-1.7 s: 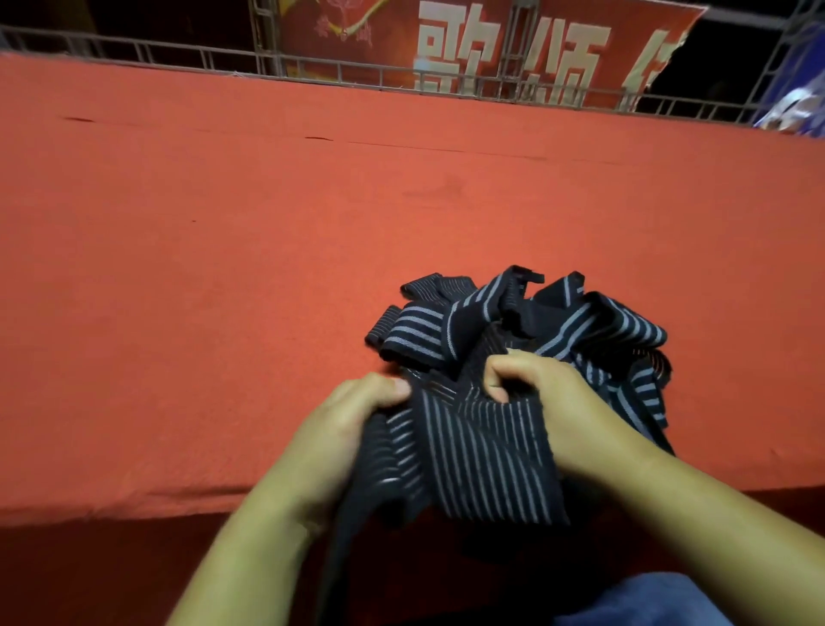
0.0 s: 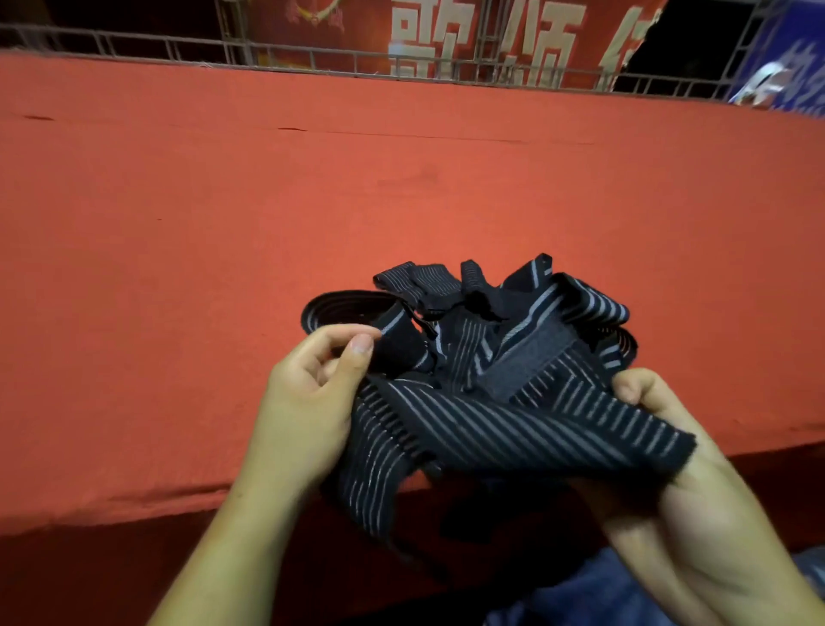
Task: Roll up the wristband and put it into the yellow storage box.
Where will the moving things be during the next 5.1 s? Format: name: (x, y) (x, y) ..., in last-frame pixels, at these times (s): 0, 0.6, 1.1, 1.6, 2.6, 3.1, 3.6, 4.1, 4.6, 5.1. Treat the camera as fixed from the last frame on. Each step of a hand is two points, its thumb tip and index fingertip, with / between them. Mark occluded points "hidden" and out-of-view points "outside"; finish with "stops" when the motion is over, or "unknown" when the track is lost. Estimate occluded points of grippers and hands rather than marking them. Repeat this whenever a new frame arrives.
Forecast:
black wristband with thin stripes: (503, 432) (611, 447) (577, 433) (532, 536) (526, 494) (531, 512) (554, 505) (582, 546) (644, 470) (598, 497)
left hand: (365, 338)/(379, 340) (512, 473)/(538, 482) (572, 465)/(618, 527) (499, 384)/(536, 425) (490, 409)/(507, 405) (492, 415)/(492, 367) (474, 424)/(497, 408) (454, 379)/(459, 351) (509, 514)/(491, 526) (440, 390)/(463, 405)

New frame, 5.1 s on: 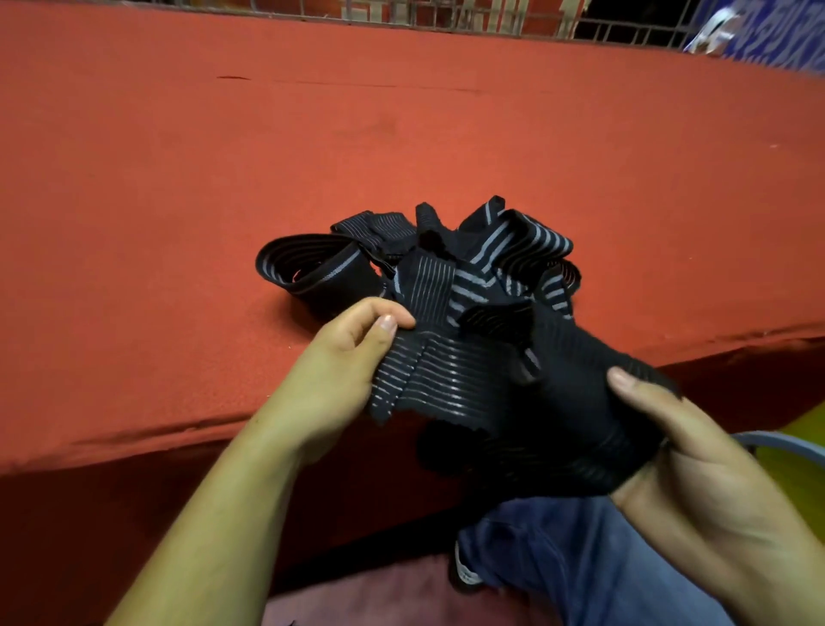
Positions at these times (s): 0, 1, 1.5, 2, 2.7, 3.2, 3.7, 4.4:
black wristband with thin stripes: (535, 394) (507, 482) (578, 406) (602, 414) (635, 477) (516, 468) (483, 440) (485, 427)
left hand: (395, 316)/(417, 327) (438, 400)/(506, 349) (528, 443)/(530, 414) (440, 428)/(451, 428) (459, 409)/(451, 359) (498, 408)/(494, 349) (422, 317)/(422, 334) (459, 369)/(475, 338)
right hand: (602, 380)/(553, 348) (510, 475)/(482, 428) (610, 375)/(566, 343) (676, 378)/(646, 340) (625, 391)/(587, 422) (502, 413)/(519, 439) (517, 434)/(518, 457) (522, 392)/(513, 356)

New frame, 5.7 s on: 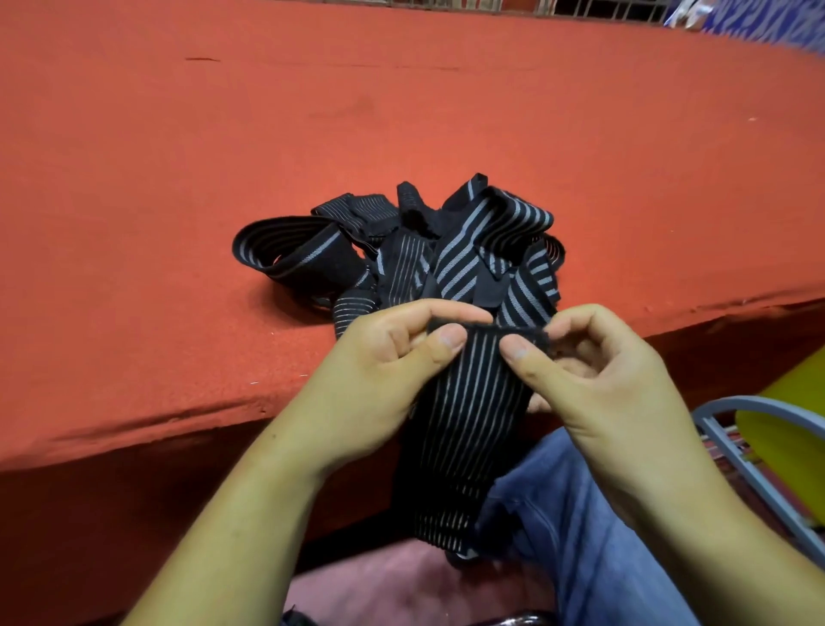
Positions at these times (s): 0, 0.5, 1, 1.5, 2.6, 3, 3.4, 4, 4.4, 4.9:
black wristband with thin stripes: (470, 400) (472, 388) (466, 392) (490, 385) (486, 395) (503, 404) (495, 395) (494, 401) (505, 406) (499, 401)
left hand: (456, 334)/(482, 320) (466, 347)/(482, 345) (458, 332)/(473, 324) (467, 346)/(481, 333) (475, 360)/(485, 335) (471, 381)/(482, 344) (474, 365)/(473, 371) (473, 361)/(484, 340) (472, 382)/(496, 336) (489, 347)/(501, 317)
right hand: (496, 343)/(535, 346) (494, 347)/(504, 354) (512, 366)/(491, 372) (533, 358)/(495, 362) (536, 343)/(471, 381) (519, 353)/(481, 368) (512, 367)/(485, 363) (531, 351)/(468, 385) (526, 352)/(478, 363) (510, 354)/(473, 350)

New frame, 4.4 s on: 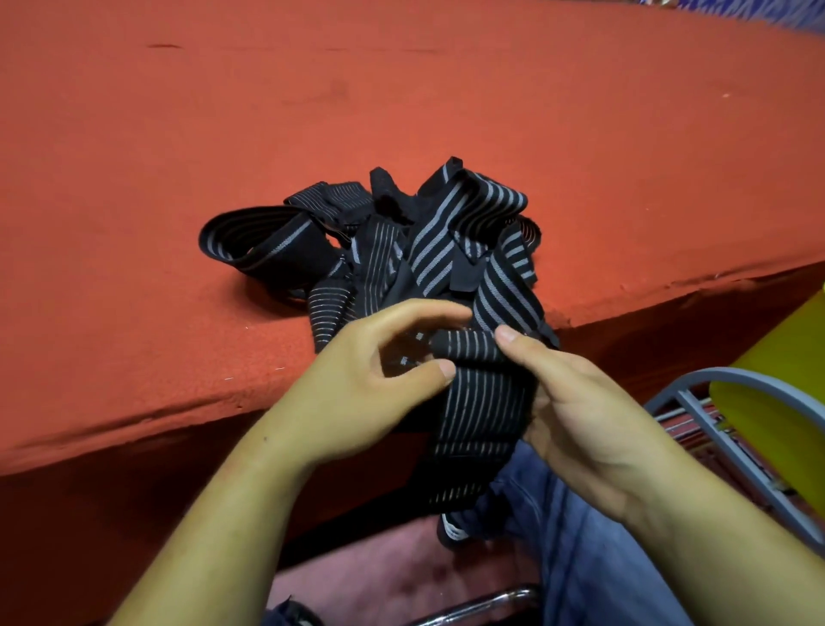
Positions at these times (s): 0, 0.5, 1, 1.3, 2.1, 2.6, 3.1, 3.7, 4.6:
black wristband with thin stripes: (480, 390) (473, 385) (482, 382) (481, 383) (482, 380) (487, 375) (491, 394) (488, 377) (488, 385)
left hand: (446, 368)/(468, 321) (460, 331)/(473, 301) (462, 352)/(472, 339) (454, 352)/(471, 321) (475, 343)/(479, 287) (474, 354)/(482, 341) (463, 374)/(486, 327) (476, 350)/(482, 339) (462, 359)/(475, 323)
right hand: (498, 335)/(452, 349) (482, 338)/(447, 336) (494, 342)/(455, 340) (506, 331)/(446, 357) (490, 338)/(450, 336) (498, 343)/(456, 342) (517, 325)/(451, 349) (500, 352)/(455, 343) (514, 328)/(449, 349)

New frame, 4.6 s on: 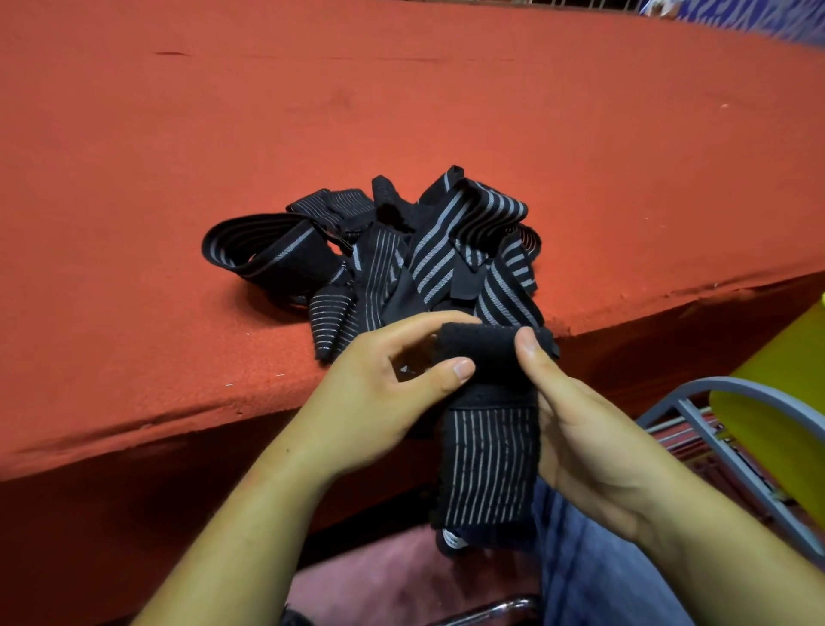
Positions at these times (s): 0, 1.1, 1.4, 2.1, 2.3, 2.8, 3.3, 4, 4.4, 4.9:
black wristband with thin stripes: (490, 394) (492, 392) (493, 392) (495, 384) (495, 377) (499, 366) (509, 360) (492, 364) (495, 371) (494, 372)
left hand: (464, 368)/(477, 332) (484, 358)/(487, 319) (474, 359)/(481, 343) (474, 377)/(493, 317) (482, 380)/(487, 312) (473, 382)/(471, 324) (484, 410)/(492, 352) (462, 369)/(468, 324) (469, 379)/(482, 335) (458, 374)/(469, 344)
right hand: (516, 337)/(450, 357) (501, 345)/(467, 345) (502, 345)/(456, 348) (525, 321)/(451, 341) (514, 344)/(458, 346) (507, 347)/(474, 334) (519, 344)/(495, 323) (505, 363)/(463, 354) (514, 351)/(467, 348) (503, 375)/(483, 341)

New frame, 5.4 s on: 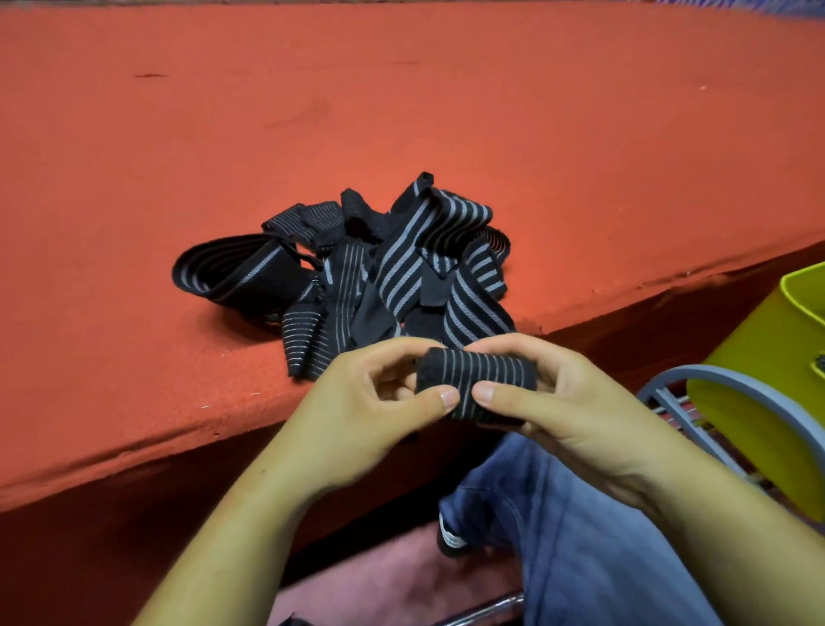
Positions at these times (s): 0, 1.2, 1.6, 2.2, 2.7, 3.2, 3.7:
black wristband with thin stripes: (476, 383) outside (784, 362) hidden hidden hidden hidden
left hand: (450, 397)/(460, 365) outside (808, 330)/(807, 305) (809, 330)/(808, 308) (786, 308)/(803, 279) (546, 328)/(561, 316) (284, 289)/(271, 250)
right hand: (473, 395)/(464, 362) outside (767, 362)/(802, 358) (709, 391)/(716, 375) (783, 291)/(802, 315) (579, 281)/(598, 301) (397, 284)/(407, 275)

